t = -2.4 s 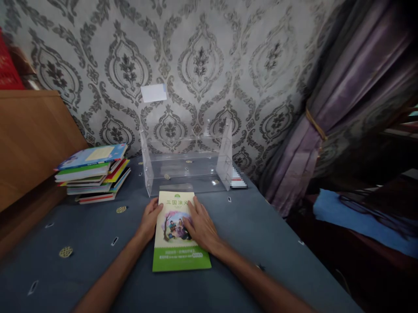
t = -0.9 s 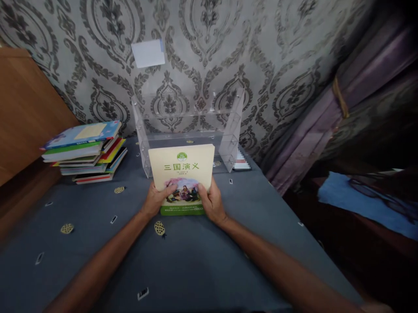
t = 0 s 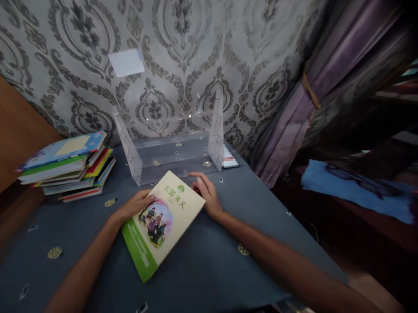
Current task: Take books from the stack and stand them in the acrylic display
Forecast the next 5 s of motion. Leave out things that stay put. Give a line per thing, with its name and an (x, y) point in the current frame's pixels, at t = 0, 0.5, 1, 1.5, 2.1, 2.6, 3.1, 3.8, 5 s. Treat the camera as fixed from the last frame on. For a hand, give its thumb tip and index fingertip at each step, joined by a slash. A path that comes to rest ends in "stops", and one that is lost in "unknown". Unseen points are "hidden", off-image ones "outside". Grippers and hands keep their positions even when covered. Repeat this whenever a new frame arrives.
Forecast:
cream and green Three Kingdoms book: (161, 221) (158, 209) (156, 209) (157, 209) (156, 210) (161, 213) (161, 214) (161, 225) (167, 190)
left hand: (160, 196)/(161, 198) (178, 217)/(175, 204) (180, 218)/(179, 205) (177, 214)/(178, 205) (173, 232)/(171, 213) (151, 256)/(152, 235) (146, 257)/(150, 246) (158, 196)/(155, 198) (144, 179)/(153, 181)
right hand: (194, 179)/(187, 179) (180, 192)/(178, 187) (181, 186)/(178, 194) (182, 183)/(177, 193) (180, 199)/(177, 195) (183, 195)/(183, 191) (183, 194)/(182, 192) (182, 195)/(181, 186) (187, 185)/(183, 186)

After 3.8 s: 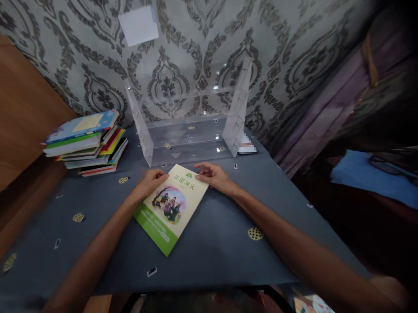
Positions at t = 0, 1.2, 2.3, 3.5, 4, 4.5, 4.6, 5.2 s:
cream and green Three Kingdoms book: (171, 203) (180, 170) (185, 163) (196, 117) outside outside outside (223, 33)
left hand: (169, 176)/(166, 178) (157, 157)/(165, 161) (170, 160)/(165, 156) (179, 116)/(172, 124) outside outside outside (208, 21)/(205, 23)
right hand: (194, 177)/(192, 169) (202, 166)/(196, 167) (208, 152)/(204, 152) (230, 105)/(224, 103) outside outside outside outside

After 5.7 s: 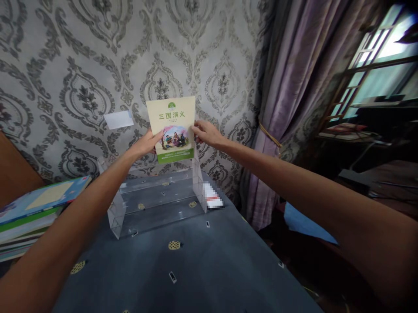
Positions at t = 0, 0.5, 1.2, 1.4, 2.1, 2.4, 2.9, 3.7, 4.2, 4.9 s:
blue Andersen fairy tale book: (46, 197) (46, 197) (46, 197) (46, 197) (46, 197) (40, 201) (24, 237) (104, 300) (173, 297) (177, 298)
left hand: (166, 130)/(167, 130) (163, 135)/(158, 129) (105, 227)/(111, 219) (101, 241)/(108, 232) (77, 210)/(68, 196) (68, 199)/(67, 199) (26, 267)/(45, 238) (70, 301)/(67, 284) (138, 295)/(136, 276) (157, 283)/(154, 260)
right hand: (189, 127)/(190, 131) (193, 134)/(193, 136) (182, 244)/(174, 241) unknown

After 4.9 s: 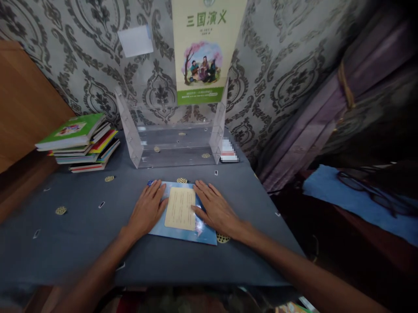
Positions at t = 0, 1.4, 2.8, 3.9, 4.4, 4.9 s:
blue Andersen fairy tale book: (181, 210) (176, 294) (169, 205) (162, 205) (163, 200) (163, 200)
left hand: (167, 199)/(166, 186) outside/(177, 277) (159, 183)/(160, 179) (174, 180)/(176, 172) (197, 199)/(194, 186) (194, 193)/(194, 185)
right hand: (192, 206)/(192, 187) (218, 300)/(198, 271) (188, 203)/(188, 210) (203, 172)/(200, 174) stops

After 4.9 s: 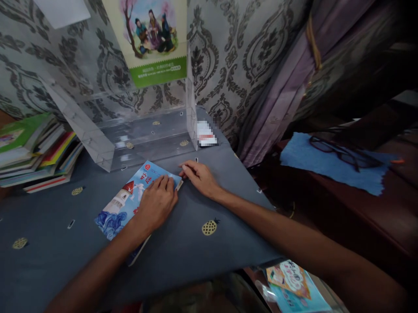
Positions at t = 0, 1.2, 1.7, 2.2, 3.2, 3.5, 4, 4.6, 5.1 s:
left hand: (174, 189)/(173, 180) (176, 192)/(174, 181) (153, 189)/(152, 182) (138, 197)/(136, 190) (149, 239)/(153, 223) (148, 239)/(153, 223) (147, 239)/(153, 223) (151, 242)/(155, 223) (159, 204)/(162, 192)
right hand: (182, 166)/(176, 169) (180, 176)/(175, 178) (179, 183)/(178, 185) (163, 176)/(158, 166) (160, 180)/(156, 174) (159, 197)/(154, 192) (160, 213)/(153, 211) (160, 253)/(157, 253) (163, 259)/(160, 257)

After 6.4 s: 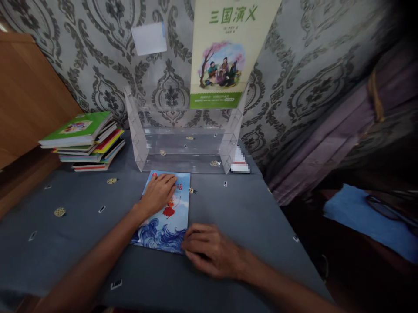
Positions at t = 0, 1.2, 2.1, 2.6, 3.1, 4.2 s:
blue Andersen fairy tale book: (163, 209) (169, 212) (190, 206) (191, 203) (191, 202) (192, 189)
left hand: (175, 186)/(177, 180) (157, 177)/(156, 178) (166, 159)/(170, 163) unknown
right hand: (185, 253)/(181, 257) (186, 197)/(186, 179) (211, 179)/(201, 177) (213, 179)/(203, 179) (214, 178)/(203, 179) (225, 173)/(207, 172)

